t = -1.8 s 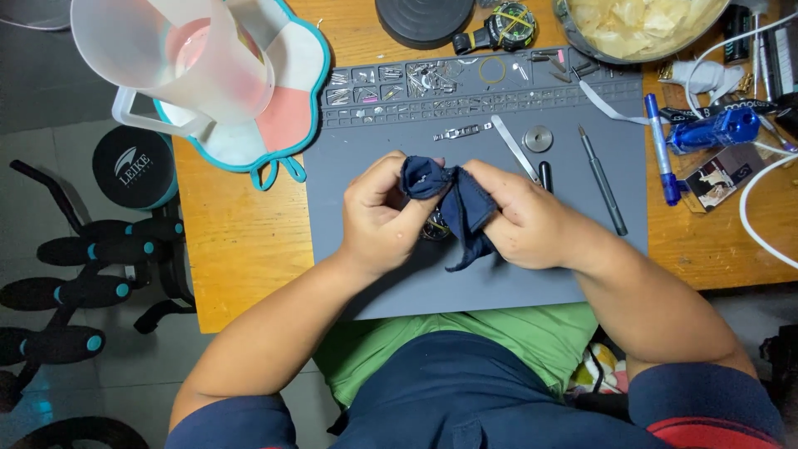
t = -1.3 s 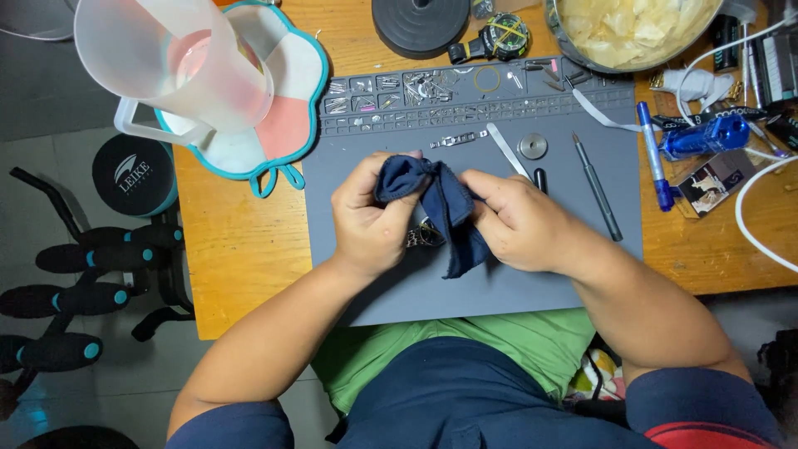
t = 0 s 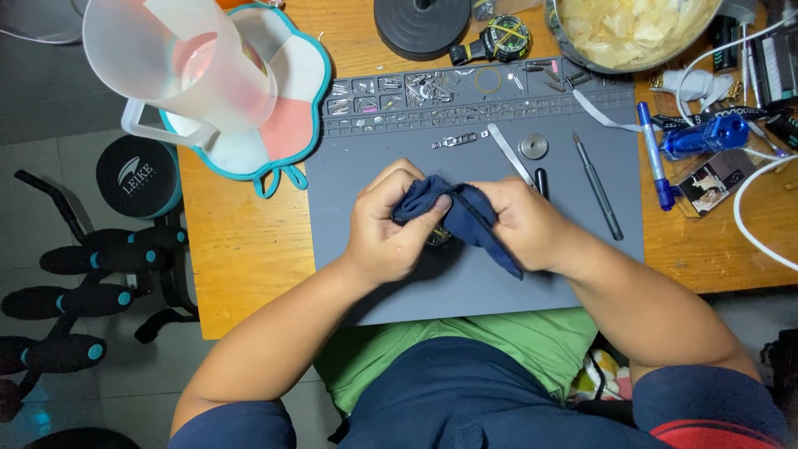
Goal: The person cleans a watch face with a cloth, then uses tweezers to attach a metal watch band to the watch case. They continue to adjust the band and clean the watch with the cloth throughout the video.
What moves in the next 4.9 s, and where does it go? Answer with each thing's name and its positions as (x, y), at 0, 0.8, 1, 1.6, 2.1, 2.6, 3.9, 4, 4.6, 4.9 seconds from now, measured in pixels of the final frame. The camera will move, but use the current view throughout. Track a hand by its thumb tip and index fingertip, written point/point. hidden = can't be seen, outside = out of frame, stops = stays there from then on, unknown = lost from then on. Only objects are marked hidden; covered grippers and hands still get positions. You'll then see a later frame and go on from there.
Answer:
left hand: (446, 198)/(429, 208) (449, 194)/(444, 202) (447, 195)/(441, 206) (458, 215)/(442, 208) (436, 195)/(435, 199) (441, 192)/(451, 189) (452, 205)/(450, 197) (448, 200)/(445, 196) (449, 205)/(439, 178) (453, 205)/(436, 195)
right hand: (453, 208)/(481, 227) (450, 192)/(473, 208) (452, 211)/(481, 227) (452, 195)/(443, 217) (467, 205)/(450, 204) (461, 196)/(467, 207) (469, 196)/(475, 214) (468, 192)/(479, 219) (472, 191)/(456, 209) (476, 204)/(457, 204)

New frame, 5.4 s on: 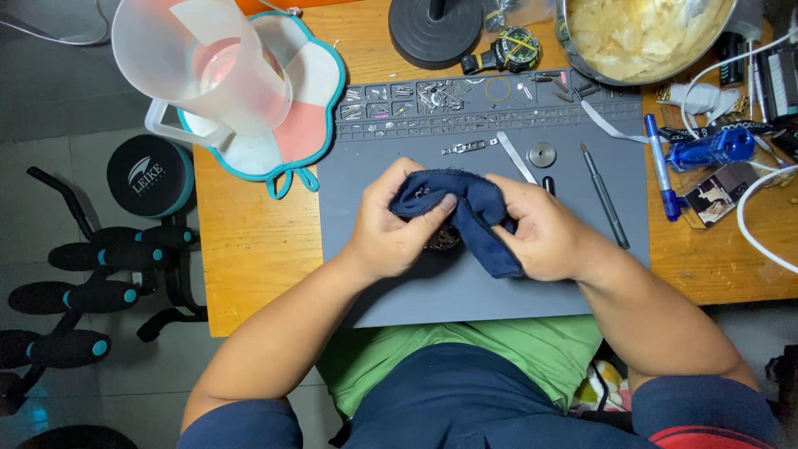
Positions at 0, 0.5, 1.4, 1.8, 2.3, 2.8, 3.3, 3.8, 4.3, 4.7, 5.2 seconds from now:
navy blue cloth: (469, 210) (468, 209) (470, 208) (471, 205) (473, 218) (475, 220) (448, 204) (466, 235) (475, 239) (485, 236) (477, 238)
metal watch band section: (426, 193) (432, 195) hidden hidden hidden hidden hidden hidden (461, 204) (451, 206) (435, 200)
left hand: (449, 196)/(438, 198) (461, 197)/(456, 190) (458, 197)/(452, 201) (452, 193)/(456, 191) (449, 194)/(458, 196) (452, 197)/(456, 193) (415, 163)/(425, 153) (456, 201)/(460, 184) (468, 218)/(474, 191) (468, 220)/(464, 203) (462, 217)/(456, 185)
right hand: (476, 218)/(461, 209) (487, 199)/(476, 212) (479, 199)/(477, 220) (479, 195)/(476, 215) (472, 208)/(476, 230) (476, 207)/(471, 220) (508, 241)/(453, 181) (471, 221)/(463, 200) (483, 212)/(459, 218) (482, 197)/(487, 225) (485, 189)/(472, 211)

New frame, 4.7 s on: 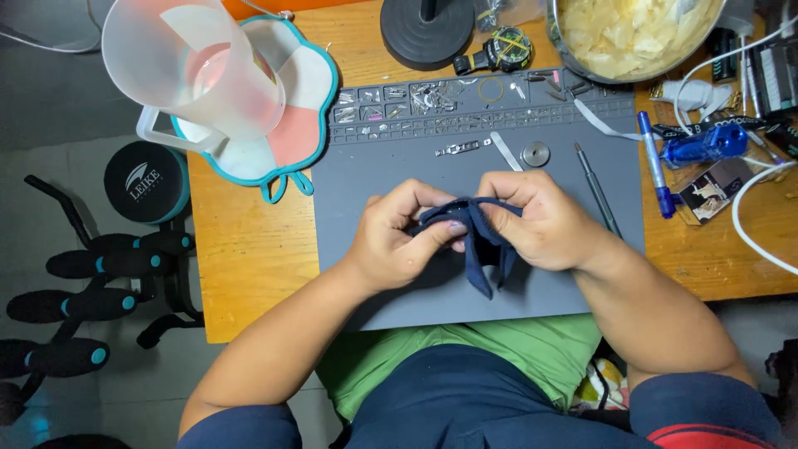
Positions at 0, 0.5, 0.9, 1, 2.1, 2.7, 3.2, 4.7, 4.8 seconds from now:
navy blue cloth: (480, 237) (472, 239) (468, 234) (471, 235) (464, 217) (483, 219) (504, 180) (460, 181) (468, 196)
metal watch band section: (446, 208) (431, 202) (423, 201) (425, 203) hidden hidden (450, 183) stops
small metal band end link: hidden hidden hidden hidden hidden hidden (414, 184) (456, 234) (459, 211)
left hand: (463, 221)/(459, 205) (457, 218)/(450, 187) (448, 216)/(448, 186) (445, 216)/(449, 187) (435, 186)/(437, 183) (444, 201)/(434, 208) (390, 174)/(398, 159) (445, 236)/(438, 227) (451, 217)/(444, 214)
right hand: (476, 198)/(482, 226) (480, 191)/(467, 213) (477, 200)/(461, 203) (477, 200)/(466, 205) (476, 204)/(471, 198) (496, 183)/(479, 190) (534, 142)/(528, 163) (517, 167)/(502, 200) (509, 185)/(467, 191)

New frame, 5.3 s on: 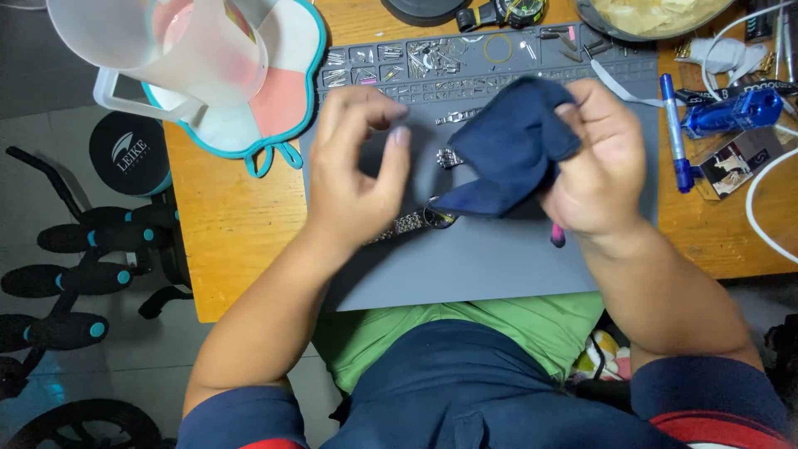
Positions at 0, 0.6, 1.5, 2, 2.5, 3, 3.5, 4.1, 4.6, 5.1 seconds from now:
navy blue cloth: (514, 147) (546, 104) (500, 178) (499, 176) (510, 161) (473, 181) (474, 183) (482, 176) (482, 156) (484, 153)
left hand: (404, 141)/(411, 127) (411, 158)/(406, 153) (368, 120)/(360, 122) (358, 112)/(354, 113) (351, 110)/(348, 96) (427, 140)/(420, 148) (436, 156)/(439, 146) (434, 158)/(438, 146) (435, 159)/(437, 145) (436, 169)/(440, 159)
right hand: (553, 109)/(545, 109) (599, 101)/(597, 74) (539, 115)/(528, 148) (527, 125)/(511, 150) (548, 126)/(542, 122) (488, 154)/(491, 151) (485, 164)/(490, 166) (484, 151)/(498, 153) (505, 130)/(491, 138) (494, 145)/(499, 161)

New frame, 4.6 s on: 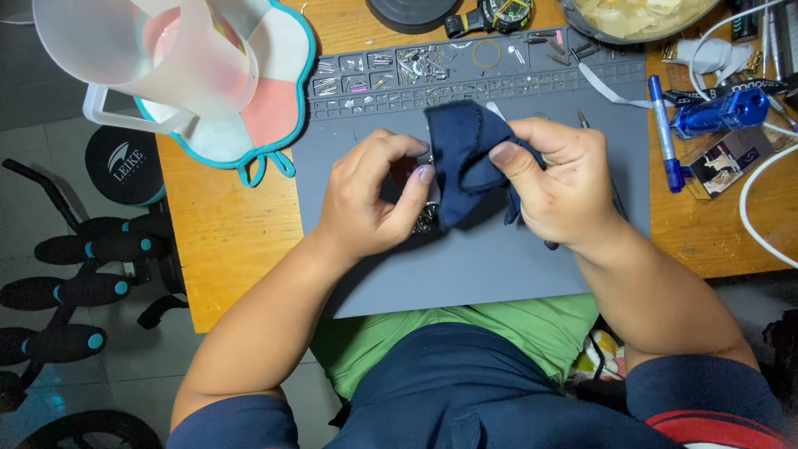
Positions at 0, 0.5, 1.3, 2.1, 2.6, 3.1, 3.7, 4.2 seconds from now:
navy blue cloth: (471, 160) (473, 158) (471, 189) (562, 163) (592, 160) stops
metal watch band section: (439, 164) (439, 164) (439, 164) (439, 164) (430, 165) (442, 151) (469, 132) (463, 164)
small metal band end link: (428, 158) hidden hidden (414, 129) (403, 126) (415, 131) (437, 146) (439, 174)
left hand: (424, 165)/(426, 150) (425, 174)/(429, 164) (444, 185)/(452, 166) (411, 141)/(403, 120) (407, 135)/(411, 125) (419, 141)/(424, 131) (428, 157)/(439, 156) (444, 178)/(450, 179)
right hand: (493, 134)/(480, 142) (483, 149)/(489, 165) (488, 147)/(503, 194) (558, 174)/(572, 148) (440, 176)/(435, 152) (448, 170)/(449, 145) (497, 143)/(499, 114) (459, 180)/(444, 155)

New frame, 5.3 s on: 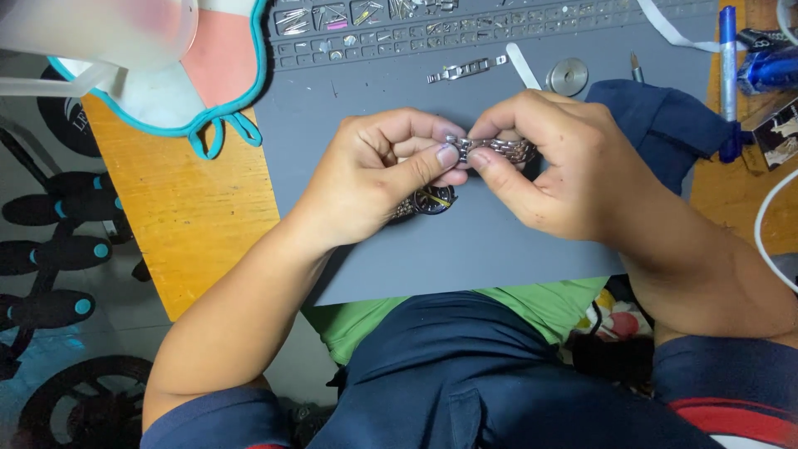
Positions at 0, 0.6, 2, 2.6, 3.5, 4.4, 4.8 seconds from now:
metal watch band section: (495, 151) (474, 109) (512, 129) (509, 136) (452, 155) (453, 155) (482, 117)
small metal band end link: (453, 142) (454, 147) (467, 158) (458, 153) (438, 163) (436, 161) (439, 153)
silver tweezers: (522, 66) (522, 66) hidden (559, 18) (510, 185) (508, 191) (559, 172)
left hand: (449, 159)/(460, 143) (451, 155)/(453, 152) (459, 159)/(465, 159) (452, 157)/(457, 157) (431, 163)/(441, 158) (428, 162)/(438, 157) (432, 155)/(440, 155)
right hand: (480, 155)/(481, 137) (584, 77)/(589, 35) unknown

